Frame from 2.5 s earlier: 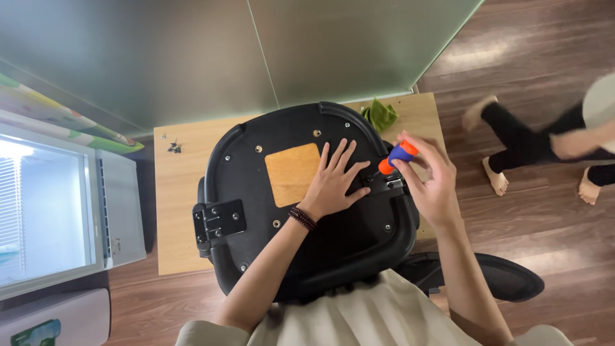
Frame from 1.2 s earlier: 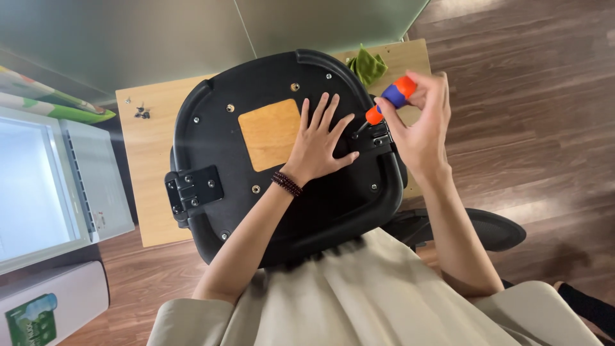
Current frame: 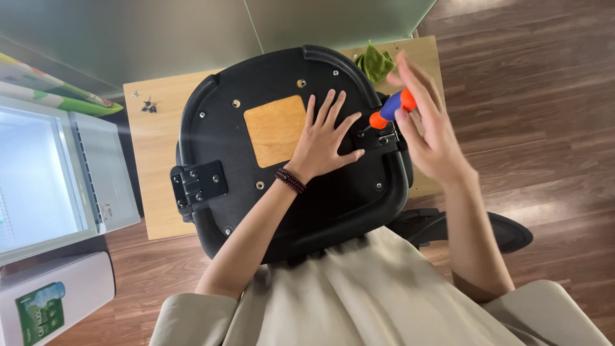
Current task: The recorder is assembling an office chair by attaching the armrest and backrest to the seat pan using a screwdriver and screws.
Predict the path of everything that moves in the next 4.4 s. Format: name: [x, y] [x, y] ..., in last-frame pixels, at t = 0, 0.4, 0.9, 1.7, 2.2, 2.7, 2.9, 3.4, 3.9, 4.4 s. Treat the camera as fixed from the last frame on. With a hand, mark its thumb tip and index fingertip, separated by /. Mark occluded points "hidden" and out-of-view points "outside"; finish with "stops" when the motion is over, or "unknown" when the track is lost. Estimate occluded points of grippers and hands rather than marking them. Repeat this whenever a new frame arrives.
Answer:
orange and blue screwdriver: [389, 110] [389, 103] [400, 108] [396, 111] [394, 105] [402, 106] [399, 108] [386, 107] [394, 118] [395, 106]
right hand: [393, 110]/[400, 64] [385, 92]/[396, 66] [392, 97]/[419, 76] [403, 102]/[410, 66] [393, 103]/[410, 57] [395, 100]/[422, 73] [407, 108]/[415, 64] [384, 109]/[394, 71] [392, 117]/[399, 86] [396, 107]/[416, 61]

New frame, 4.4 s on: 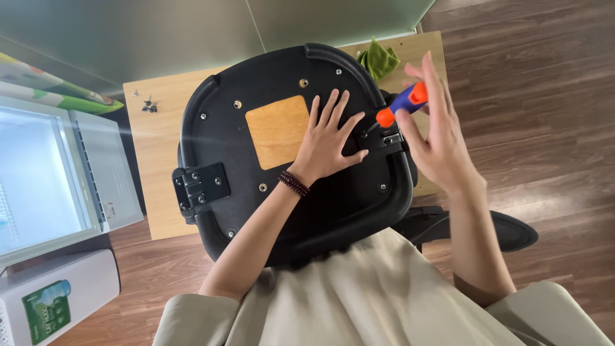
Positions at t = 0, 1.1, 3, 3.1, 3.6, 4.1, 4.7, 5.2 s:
orange and blue screwdriver: [398, 107] [395, 107] [392, 114] [393, 114] [391, 107] [385, 120] [308, 160] [264, 171]
left hand: [367, 153]/[361, 113] [369, 153]/[364, 112] [369, 155]/[364, 114] [368, 155]/[364, 114] [363, 156]/[360, 117] [226, 178]/[187, 162] [215, 186]/[173, 179] [236, 182]/[207, 154]
right hand: [399, 108]/[419, 61] [388, 113]/[404, 74] [390, 126]/[399, 87] [389, 125]/[401, 86] [393, 112]/[401, 72] [386, 111]/[397, 67] [293, 170]/[285, 139] [267, 185]/[245, 164]

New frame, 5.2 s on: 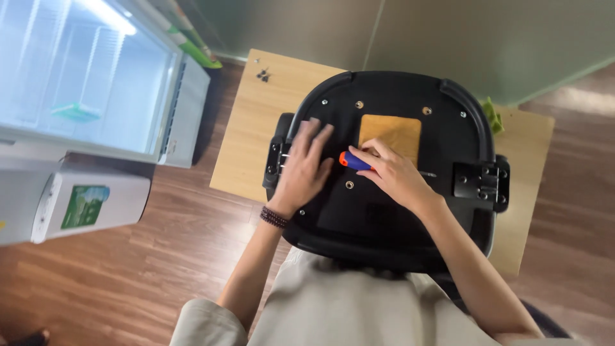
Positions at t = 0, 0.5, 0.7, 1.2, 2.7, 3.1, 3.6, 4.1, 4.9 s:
orange and blue screwdriver: [363, 162] [385, 167] [442, 142] [506, 128] [516, 138] [429, 115] [373, 99] [379, 99] [431, 210]
black seat pan with armrests: [387, 168] [403, 179] [413, 187] [411, 184] [399, 149] [344, 160] [312, 158] [313, 154] [322, 142]
left hand: [332, 161]/[323, 126] [329, 95]/[318, 83] [351, 109]/[348, 112] [339, 108]/[336, 114] [331, 152]/[319, 120] [282, 195]/[259, 170] [250, 201]/[227, 183] [253, 194]/[229, 154] [416, 236]/[424, 209]
right hand: [358, 175]/[350, 149] [370, 172]/[380, 147] [413, 143]/[440, 119] [480, 143]/[498, 136] [479, 141]/[520, 103] [402, 129]/[415, 82] [351, 119]/[351, 73] [354, 115]/[356, 65] [421, 211]/[432, 177]

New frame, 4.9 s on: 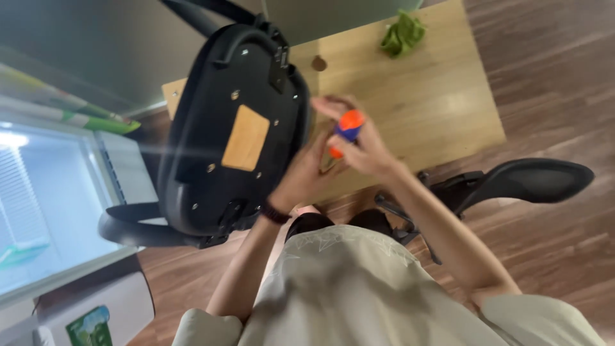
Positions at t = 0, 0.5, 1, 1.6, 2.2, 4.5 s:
orange and blue screwdriver: [345, 133] [394, 119] [341, 130] [349, 134] [360, 135] hidden
mesh backrest with chair base: [500, 185] [500, 185] [500, 185] [500, 189] [483, 204] [499, 23]
left hand: [343, 161]/[336, 134] [396, 131]/[393, 133] [343, 138]/[335, 135] [356, 141]/[351, 124] [486, 205]/[475, 189] outside
right hand: [329, 136]/[317, 101] [425, 166]/[430, 143] [478, 177]/[497, 160] [497, 186]/[489, 170] [524, 174]/[529, 153] unknown

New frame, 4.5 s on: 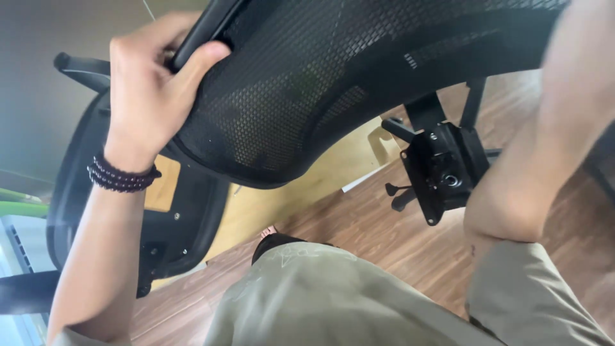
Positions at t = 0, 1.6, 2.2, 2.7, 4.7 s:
black seat pan with armrests: [149, 192] [149, 192] [149, 192] [149, 192] [143, 245]
mesh backrest with chair base: [346, 86] [256, 146] [256, 157] [259, 148] hidden
left hand: [228, 48]/[205, 31] [175, 124]/[154, 129] [209, 54]/[193, 77] unknown

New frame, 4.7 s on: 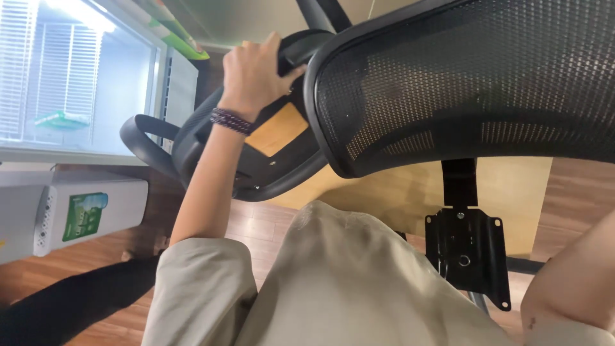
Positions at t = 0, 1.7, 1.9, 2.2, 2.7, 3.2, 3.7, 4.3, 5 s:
black seat pan with armrests: [269, 130] [285, 136] stops
mesh backrest with chair base: hidden hidden [458, 91] [447, 97] [460, 88] [455, 71] [454, 78] [439, 84] [438, 87]

